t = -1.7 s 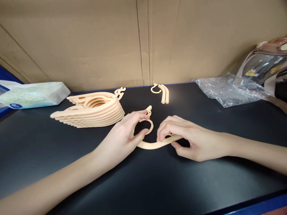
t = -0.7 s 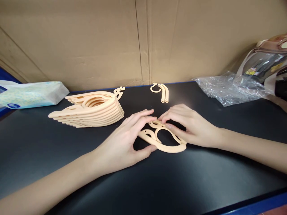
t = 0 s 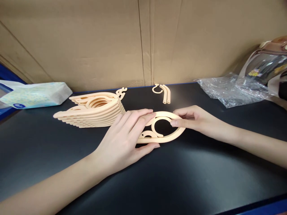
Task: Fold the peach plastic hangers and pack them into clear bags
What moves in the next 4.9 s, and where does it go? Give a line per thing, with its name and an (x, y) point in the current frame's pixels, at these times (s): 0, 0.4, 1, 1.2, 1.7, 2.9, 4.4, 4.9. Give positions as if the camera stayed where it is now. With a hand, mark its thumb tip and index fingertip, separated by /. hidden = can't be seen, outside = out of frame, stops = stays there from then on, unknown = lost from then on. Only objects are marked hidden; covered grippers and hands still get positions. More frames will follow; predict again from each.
peach folding hanger: (155, 127) (154, 128) (157, 127) (142, 116) (82, 100) (87, 102) (85, 102) (85, 102)
small peach hanger end piece: (119, 92) (119, 92) (119, 92) (119, 92) (119, 92) (119, 92) (140, 109) (150, 120)
small peach hanger end piece: (122, 95) (122, 95) (122, 95) (122, 95) (122, 95) (122, 95) (152, 113) (162, 125)
left hand: (155, 140)/(155, 116) (157, 143)/(155, 116) (153, 137)/(160, 117) (140, 127)/(147, 99) (85, 109)/(83, 84) (91, 113)/(88, 83) (144, 153)/(153, 132) (150, 138)/(154, 127)
right hand: (167, 124)/(180, 129) (168, 124)/(174, 129) (170, 122)/(181, 128) (181, 100)/(172, 119) (166, 127)/(168, 131) (167, 135)/(157, 125) (159, 109)/(138, 106) (169, 128)/(159, 125)

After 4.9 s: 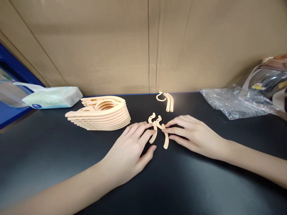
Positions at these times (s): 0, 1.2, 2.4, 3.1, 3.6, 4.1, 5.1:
small peach hanger end piece: (154, 128) (152, 128) (148, 122) (149, 123) (152, 122) stops
small peach hanger end piece: (165, 133) (158, 133) (155, 124) (154, 127) (153, 125) stops
long curved peach hanger arm: (169, 102) (168, 100) (178, 147) (172, 162) stops
long curved peach hanger arm: (172, 101) (171, 98) (176, 142) (172, 151) stops
left hand: (153, 145)/(157, 134) (158, 153)/(162, 142) (151, 143)/(151, 134) (146, 136)/(145, 136) (143, 134)/(146, 128) (145, 135)/(147, 126) (149, 143)/(155, 146)
right hand: (171, 136)/(162, 132) (169, 107)/(168, 107) (184, 151)/(178, 148) (162, 121)/(158, 121) (165, 123)/(159, 122) (167, 123)/(162, 122) (164, 98)/(164, 102)

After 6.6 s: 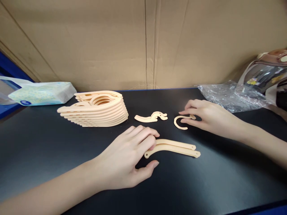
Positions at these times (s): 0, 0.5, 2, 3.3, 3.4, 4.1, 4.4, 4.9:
long curved peach hanger arm: (171, 148) (175, 155) (156, 140) (158, 142) (158, 142) (160, 141) (160, 140) (153, 141)
peach hanger hook: (181, 121) (179, 116) (175, 116) (174, 118) (173, 118) (173, 118) (173, 119) (164, 117)
left hand: (154, 160)/(150, 156) (154, 155)/(153, 156) (156, 144)/(156, 146) (158, 144)/(159, 141) (159, 145)/(158, 142) (159, 145)/(162, 138) (158, 144)/(159, 146) (153, 145)/(163, 133)
right hand: (182, 120)/(179, 115) (181, 119)/(185, 123) (174, 124)/(175, 120) (173, 125)/(175, 120) (173, 125)/(173, 114) (173, 124)/(174, 112) (171, 124)/(173, 113) (174, 132)/(177, 121)

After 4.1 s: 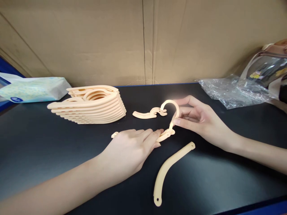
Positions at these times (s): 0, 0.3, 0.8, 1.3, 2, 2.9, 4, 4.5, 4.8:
long curved peach hanger arm: (159, 138) (159, 137) (151, 138) (137, 147) (135, 153) (134, 157) (136, 154) (137, 154) (140, 153)
long curved peach hanger arm: (167, 164) (167, 164) (167, 164) (172, 144) (172, 133) (170, 137) (174, 142) stops
peach hanger hook: (173, 113) (172, 114) (162, 113) (151, 108) (154, 114) (155, 117) (158, 118) stops
left hand: (157, 142)/(161, 135) (157, 141)/(157, 143) (151, 142)/(162, 130) (158, 121)/(164, 127) (159, 128)/(166, 129) (161, 134)/(167, 132) (160, 136)/(167, 135) (160, 138)/(168, 138) (161, 139)/(160, 152)
right hand: (172, 119)/(174, 108) (171, 120)/(172, 108) (173, 129)/(177, 117) (177, 144)/(169, 146) (175, 137)/(169, 132) (173, 139)/(171, 136) (173, 144)/(177, 144) stops

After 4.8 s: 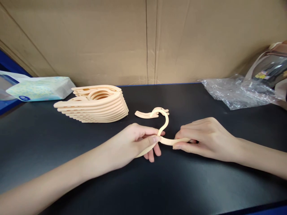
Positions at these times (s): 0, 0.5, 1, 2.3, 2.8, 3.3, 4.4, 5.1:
small peach hanger end piece: (152, 113) (152, 113) (152, 113) (153, 112) (154, 120) (153, 119) (153, 120) (149, 123)
small peach hanger end piece: (152, 116) (152, 116) (152, 116) (152, 115) (152, 125) (152, 124) (155, 131) (157, 136)
long curved peach hanger arm: (143, 152) (119, 140) (117, 140) (182, 144) (183, 142) (176, 145) (175, 134) (173, 136)
long curved peach hanger arm: (177, 142) (181, 138) (178, 130) (179, 110) (178, 110) (180, 110) (190, 105) (186, 108)
peach hanger hook: (162, 119) (173, 130) (170, 125) (176, 114) (175, 115) (173, 114) (184, 114) (181, 116)
left hand: (163, 139)/(162, 152) (168, 154)/(161, 154) (167, 151)/(160, 152) (160, 140)/(158, 115) (150, 129)/(154, 124) (146, 126)/(151, 122) (156, 133)/(154, 129) (154, 139)/(155, 142)
right hand: (175, 145)/(180, 145) (175, 147)/(174, 119) (179, 142)/(172, 132) (185, 113)/(182, 110) (184, 111)/(182, 110) (180, 144)/(177, 146) (180, 134)/(182, 139) (178, 138)/(177, 137)

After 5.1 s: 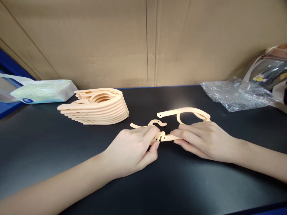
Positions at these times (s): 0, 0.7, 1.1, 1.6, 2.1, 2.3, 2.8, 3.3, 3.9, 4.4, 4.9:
small peach hanger end piece: (157, 137) (157, 141) (157, 141) (158, 143) (160, 143) (157, 143) (156, 144) (156, 144) (157, 146) hidden hidden
long curved peach hanger arm: (173, 137) (172, 141) (172, 140) (172, 141) (172, 142) (171, 142) (170, 142) (170, 142) (170, 143) (170, 144) (181, 145)
long curved peach hanger arm: (185, 110) (183, 109) (184, 107) (182, 111) (182, 114) (181, 113) (181, 113) (181, 113) (180, 113) (177, 113) (176, 116)
peach hanger hook: (180, 118) (178, 118) (179, 117) (177, 119) (177, 122) (176, 121) (176, 121) (176, 121) (176, 122) (172, 122) (173, 125)
left hand: (154, 141)/(155, 143) (162, 145)/(152, 147) (161, 144)/(153, 146) (160, 143)/(150, 147) (159, 143)/(149, 147) (157, 142)/(147, 147) (158, 146)/(148, 150) (159, 149)/(149, 150) (161, 150)/(150, 152) (161, 148)/(153, 151) (163, 155)/(153, 155)
right hand: (177, 139)/(177, 138) (175, 143)/(170, 138) (175, 142)/(169, 135) (175, 144)/(169, 139) (176, 145)/(169, 141) (174, 145)/(168, 140) (173, 146)/(169, 140) (174, 144)/(168, 140) (175, 145)/(169, 140) (177, 151)/(169, 140) (183, 121)/(176, 123)

